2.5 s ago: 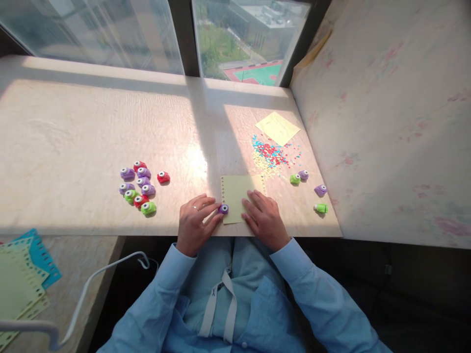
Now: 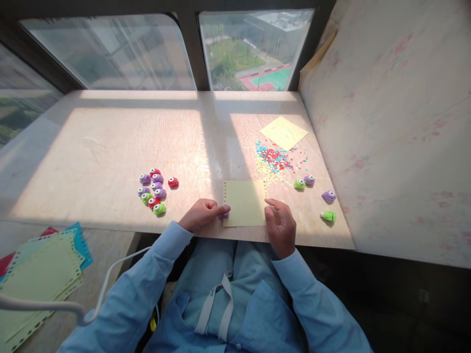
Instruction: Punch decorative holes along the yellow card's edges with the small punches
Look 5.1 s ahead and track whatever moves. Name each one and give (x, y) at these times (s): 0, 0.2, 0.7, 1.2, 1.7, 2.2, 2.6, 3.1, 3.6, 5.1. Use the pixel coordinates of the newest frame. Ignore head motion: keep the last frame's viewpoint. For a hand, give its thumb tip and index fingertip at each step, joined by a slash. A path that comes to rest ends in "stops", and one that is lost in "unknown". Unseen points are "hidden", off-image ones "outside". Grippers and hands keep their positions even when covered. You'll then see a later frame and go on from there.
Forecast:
purple craft punch: (224, 214) (226, 214) (225, 214) (224, 214) (215, 214) (207, 210) (177, 207) (173, 207) stops
left hand: (233, 208)/(210, 215) (233, 209)/(210, 213) (231, 209)/(218, 209) (232, 210)/(219, 211) (222, 204)/(209, 209) (211, 211)/(208, 205) (179, 211)/(178, 202) (180, 209)/(176, 199) (212, 211)/(213, 212) (227, 220)/(229, 222)
right hand: (270, 209)/(266, 202) (270, 210)/(266, 203) (270, 211)/(265, 204) (262, 213)/(256, 205) (261, 214)/(255, 206) (263, 212)/(257, 206) (262, 213)/(257, 206) (262, 213)/(257, 206) (262, 212)/(257, 207) (230, 230)/(225, 223)

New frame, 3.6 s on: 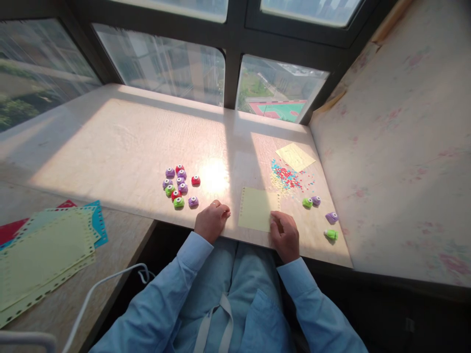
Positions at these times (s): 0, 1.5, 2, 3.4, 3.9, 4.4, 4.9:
green craft punch: (330, 234) (330, 234) (330, 234) (331, 235) (314, 231) (312, 236) (305, 234)
left hand: (227, 212)/(227, 214) (248, 220)/(247, 223) (253, 226)/(257, 226) (251, 225)/(251, 216) (252, 224)/(251, 216) (251, 225)/(251, 217) (251, 222)/(251, 210)
right hand: (274, 221)/(270, 215) (250, 229)/(246, 222) (262, 227)/(256, 223) (326, 237)/(324, 229) (318, 229)/(319, 228) (317, 236)/(318, 250) (306, 238)/(300, 229)

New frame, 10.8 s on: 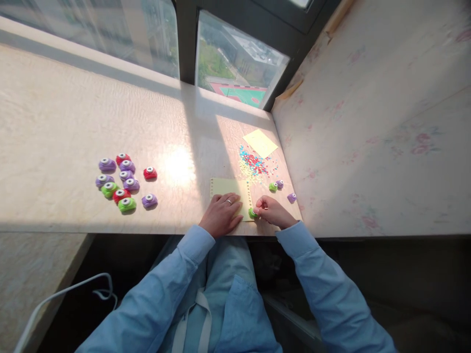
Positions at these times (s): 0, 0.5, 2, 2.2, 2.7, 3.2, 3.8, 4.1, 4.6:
green craft punch: (252, 212) (253, 212) (276, 195) (274, 206) (248, 214) (214, 214) (205, 208) stops
left hand: (242, 216)/(243, 207) (242, 216)/(243, 208) (241, 215)/(242, 208) (240, 214)/(242, 209) (242, 234)/(244, 214) (219, 220)/(214, 210) (208, 212)/(205, 206) (209, 211)/(205, 206) (206, 211)/(206, 202)
right hand: (251, 211)/(259, 208) (252, 212)/(257, 208) (273, 198)/(270, 193) (273, 207)/(270, 205) (243, 220)/(246, 214) (248, 227)/(242, 218) (261, 212)/(259, 206) (256, 207)/(255, 204) (250, 207)/(249, 208)

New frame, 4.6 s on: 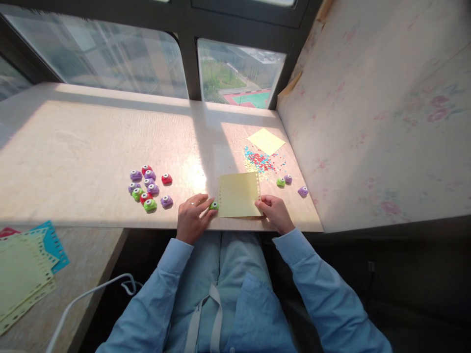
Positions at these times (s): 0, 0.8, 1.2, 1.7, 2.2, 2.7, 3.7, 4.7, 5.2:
right hand: (254, 202)/(254, 203) (255, 202)/(254, 203) (255, 203)/(255, 204) (254, 202)/(254, 203) (255, 202)/(255, 203) (252, 201)/(253, 204) (234, 212)/(232, 202) (235, 212)/(233, 201) unknown

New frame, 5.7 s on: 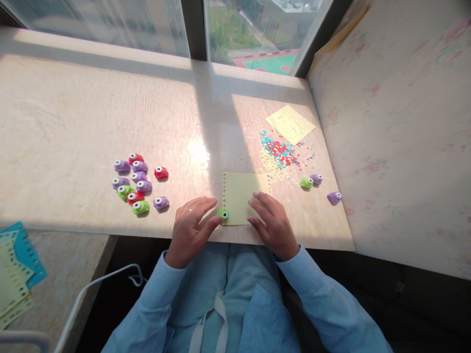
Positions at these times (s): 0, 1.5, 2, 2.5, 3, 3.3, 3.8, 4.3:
green craft punch: (223, 215) (224, 219) (224, 217) (225, 215) (222, 214) (215, 213) (211, 213) (156, 196)
left hand: (218, 215)/(217, 203) (235, 211)/(206, 216) (226, 209)/(215, 216) (225, 209)/(218, 212) (229, 203)/(215, 207) (218, 201)/(212, 209) (222, 214)/(212, 208) (168, 195)/(164, 190)
right hand: (251, 218)/(246, 203) (272, 211)/(262, 203) (278, 209)/(265, 204) (276, 209)/(265, 204) (266, 207)/(258, 203) stops

